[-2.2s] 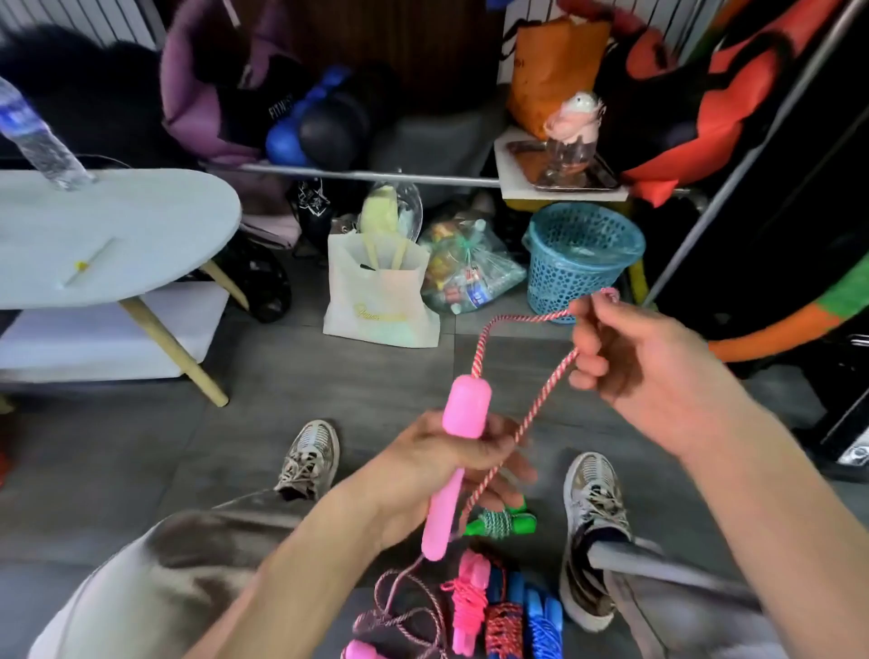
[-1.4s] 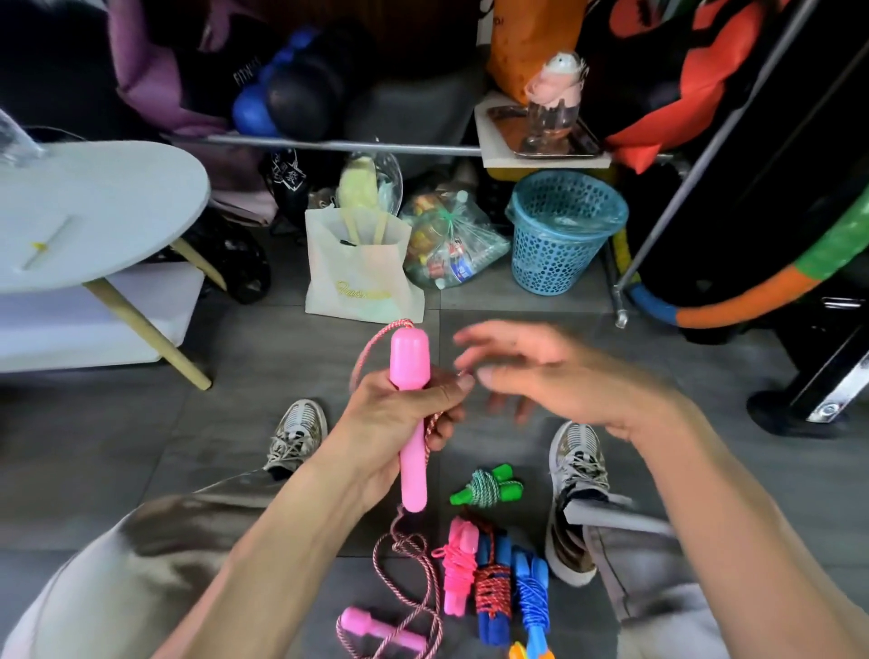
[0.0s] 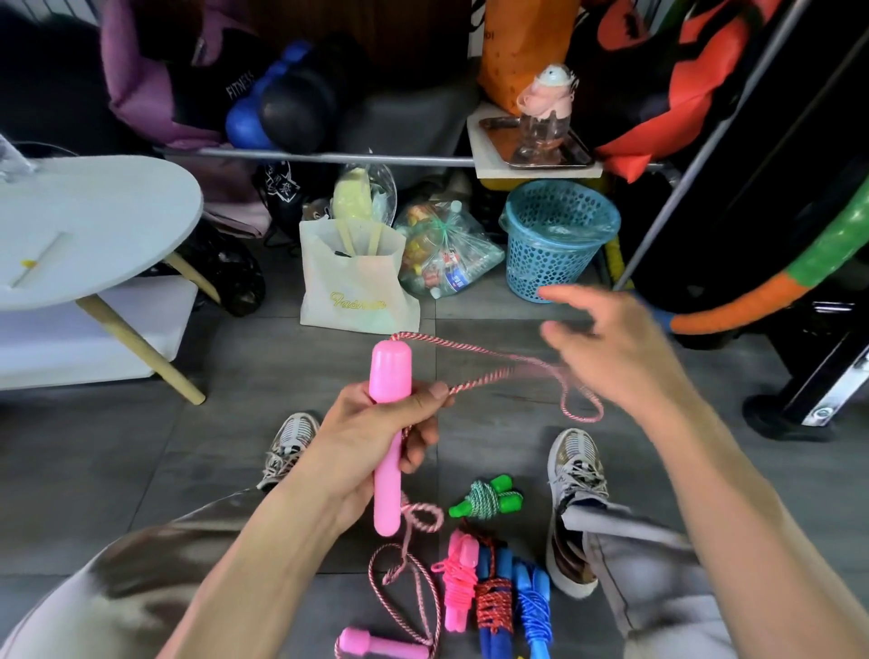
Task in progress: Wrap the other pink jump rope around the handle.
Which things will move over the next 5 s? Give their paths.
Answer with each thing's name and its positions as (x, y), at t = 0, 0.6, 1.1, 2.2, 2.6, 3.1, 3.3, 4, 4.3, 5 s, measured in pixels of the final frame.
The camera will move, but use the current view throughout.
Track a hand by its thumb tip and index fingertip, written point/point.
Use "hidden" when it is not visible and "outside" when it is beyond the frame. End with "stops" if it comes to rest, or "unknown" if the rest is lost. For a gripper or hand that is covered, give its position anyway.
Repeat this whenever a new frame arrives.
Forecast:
left hand: (450, 396)/(450, 410) (452, 394)/(456, 406) (464, 416)/(456, 407) (447, 393)/(445, 409) (449, 386)/(452, 399) (456, 408)/(450, 422) (447, 399)/(442, 415) (448, 407)/(446, 420) (451, 399)/(451, 415) (454, 394)/(454, 415)
right hand: (525, 338)/(512, 305) (554, 301)/(533, 304) (513, 354)/(485, 300) (572, 290)/(564, 296) (455, 387)/(437, 373) (580, 288)/(573, 292) (633, 271)/(629, 260) (568, 297)/(563, 303) (447, 398)/(425, 378) (475, 381)/(443, 363)

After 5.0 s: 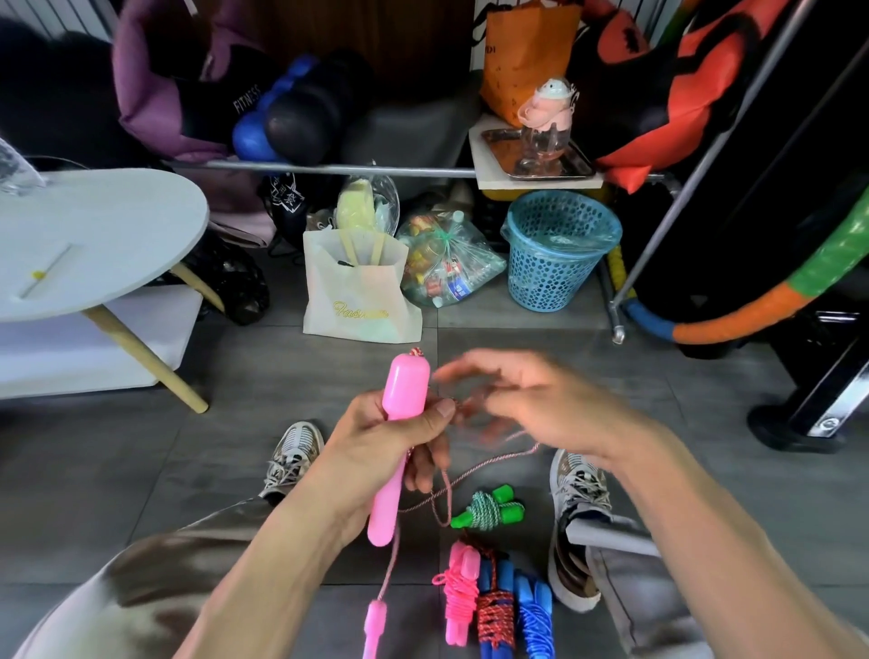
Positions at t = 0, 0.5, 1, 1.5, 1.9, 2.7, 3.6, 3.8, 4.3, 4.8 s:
pink jump rope with striped cord: (395, 448) (387, 452) (388, 447) (390, 445) (394, 462) (406, 436) (410, 446) (408, 449) (464, 389) (457, 407)
left hand: (452, 407)/(452, 428) (446, 408)/(450, 426) (446, 406)/(451, 424) (447, 403)/(449, 425) (456, 419)/(456, 426) (413, 378)/(435, 377) (458, 448)/(465, 429) (465, 448)/(472, 434) (471, 413)/(473, 436) (486, 437)/(489, 458)
right hand: (473, 393)/(442, 376) (610, 295)/(603, 298) (525, 318)/(516, 317) (455, 404)/(430, 374) (541, 305)/(534, 306) (431, 399)/(437, 378) (410, 387)/(408, 384) (384, 391)/(396, 413) (466, 327)/(445, 314) (444, 355)/(419, 347)

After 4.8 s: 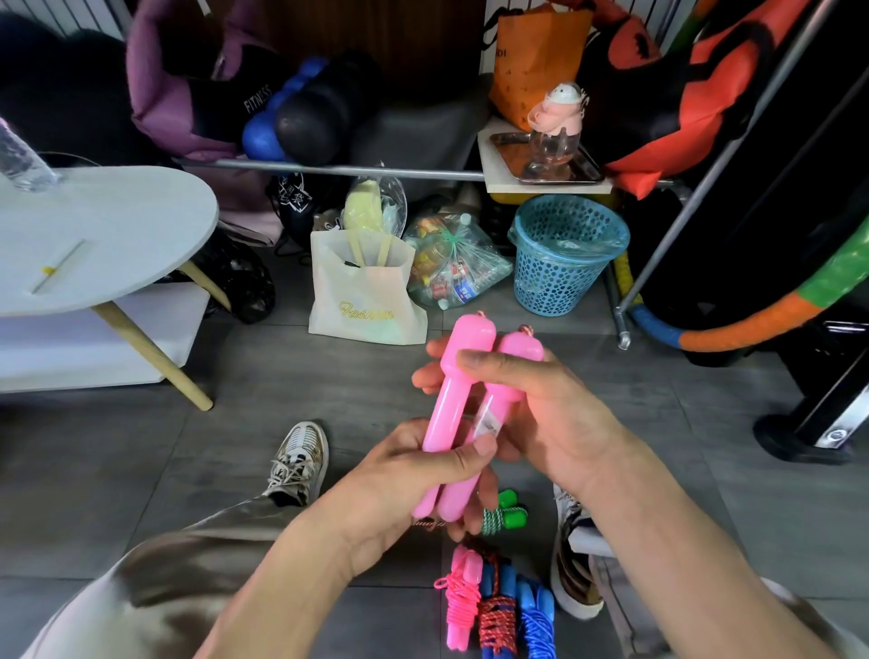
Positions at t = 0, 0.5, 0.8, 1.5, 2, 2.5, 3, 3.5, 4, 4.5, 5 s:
pink jump rope with striped cord: (468, 412) (465, 400) (470, 392) (465, 401) (463, 399) (425, 383) (438, 417) (472, 477) (441, 390) (432, 383) (432, 406)
left hand: (498, 443)/(499, 463) (485, 431)/(490, 448) (487, 410)/(480, 435) (476, 412)/(483, 439) (477, 424)/(466, 449) (442, 393)/(450, 414) (437, 438)/(419, 463) (471, 494)/(437, 502) (450, 409)/(451, 425) (447, 402)/(465, 421) (436, 430)/(416, 459)
right hand: (457, 359)/(431, 351) (450, 362)/(438, 332) (473, 329)/(446, 324) (467, 336)/(439, 330) (466, 329)/(437, 333) (474, 356)/(454, 356) (460, 427)/(450, 425) (477, 418)/(492, 434) (552, 396)/(532, 346) (460, 362)/(447, 360) (459, 431)/(463, 438)

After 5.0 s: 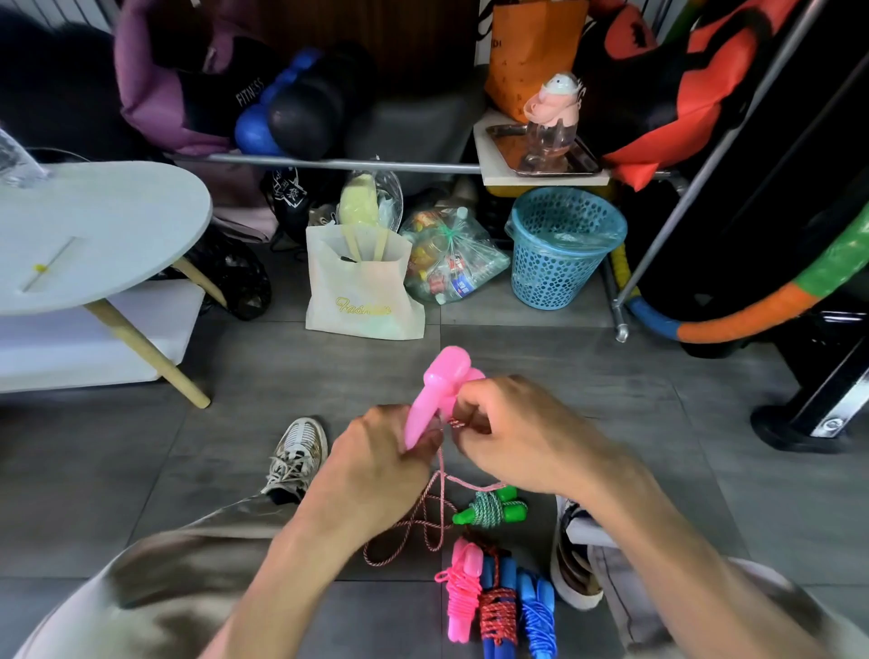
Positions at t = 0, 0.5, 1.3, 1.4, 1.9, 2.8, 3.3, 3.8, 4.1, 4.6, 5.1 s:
pink jump rope with striped cord: (432, 401) (443, 430) (446, 380) (444, 380) (437, 379) (522, 495) (445, 384) (419, 377) (410, 369) (423, 373) (473, 427)
left hand: (436, 424)/(416, 454) (444, 455)/(420, 479) (464, 398)/(469, 395) (461, 399)/(464, 399) (462, 403)/(459, 422) (513, 530)/(474, 535) (465, 404)/(469, 428) (437, 381)/(434, 399) (425, 370)/(424, 397) (445, 382)/(411, 429) (492, 458)/(449, 493)
right hand: (459, 425)/(463, 433) (468, 414)/(466, 421) (498, 387)/(471, 365) (496, 383)/(471, 362) (457, 375)/(446, 376) (503, 436)/(500, 418) (483, 371)/(475, 390) (452, 367)/(440, 391) (464, 369)/(446, 393) (453, 407)/(460, 419) (497, 452)/(505, 443)

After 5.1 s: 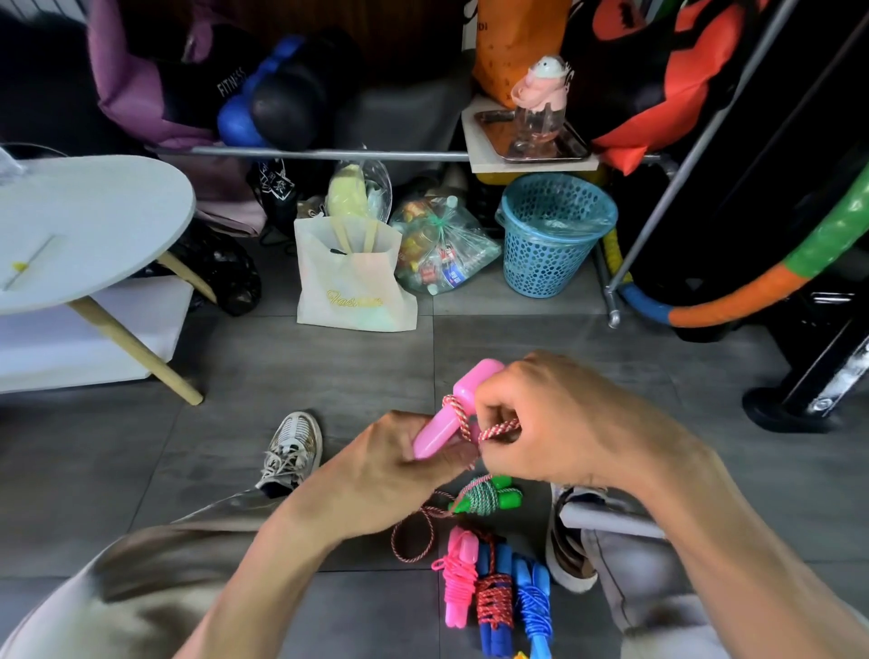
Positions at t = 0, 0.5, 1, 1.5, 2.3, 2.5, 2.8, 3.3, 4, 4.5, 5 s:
pink jump rope with striped cord: (456, 414) (466, 438) (497, 492) (397, 378) (343, 358) (310, 338) (371, 352) (476, 472) (398, 364) (421, 362) (428, 356)
left hand: (477, 445)/(433, 480) (491, 466)/(426, 497) (509, 570)/(445, 542) (432, 456)/(400, 475) (379, 415)/(372, 426) (361, 373)/(336, 398) (381, 382)/(355, 418) (457, 506)/(419, 503) (433, 414)/(414, 426) (427, 392)/(430, 409) (429, 379)/(420, 417)
right hand: (481, 438)/(489, 430) (492, 432)/(476, 418) (463, 445)/(476, 410) (437, 381)/(453, 426) (427, 315)/(480, 379) (404, 347)/(434, 400) (427, 403)/(449, 418) (454, 444)/(498, 412) (414, 383)/(423, 396) (425, 328)/(441, 387) (445, 318)/(454, 383)

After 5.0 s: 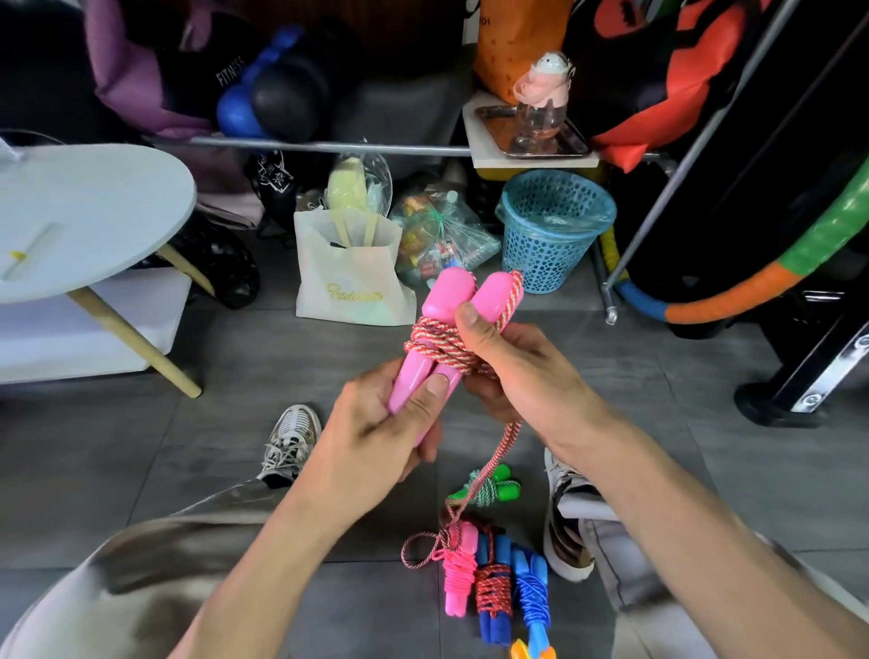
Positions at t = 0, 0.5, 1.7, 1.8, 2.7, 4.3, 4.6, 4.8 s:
pink jump rope with striped cord: (444, 345) (458, 345) (432, 344) (434, 350) (393, 330) (502, 433) (463, 385) (400, 331)
left hand: (446, 367)/(434, 406) (472, 396)/(441, 429) (443, 394)/(429, 416) (445, 404)/(430, 426) (410, 366)/(410, 395) (490, 508)/(460, 519) (470, 458)/(449, 475) (408, 374)/(390, 403)
right hand: (462, 308)/(469, 372) (474, 305)/(474, 370) (424, 351)/(447, 378) (430, 352)/(446, 390) (429, 363)/(442, 391) unknown

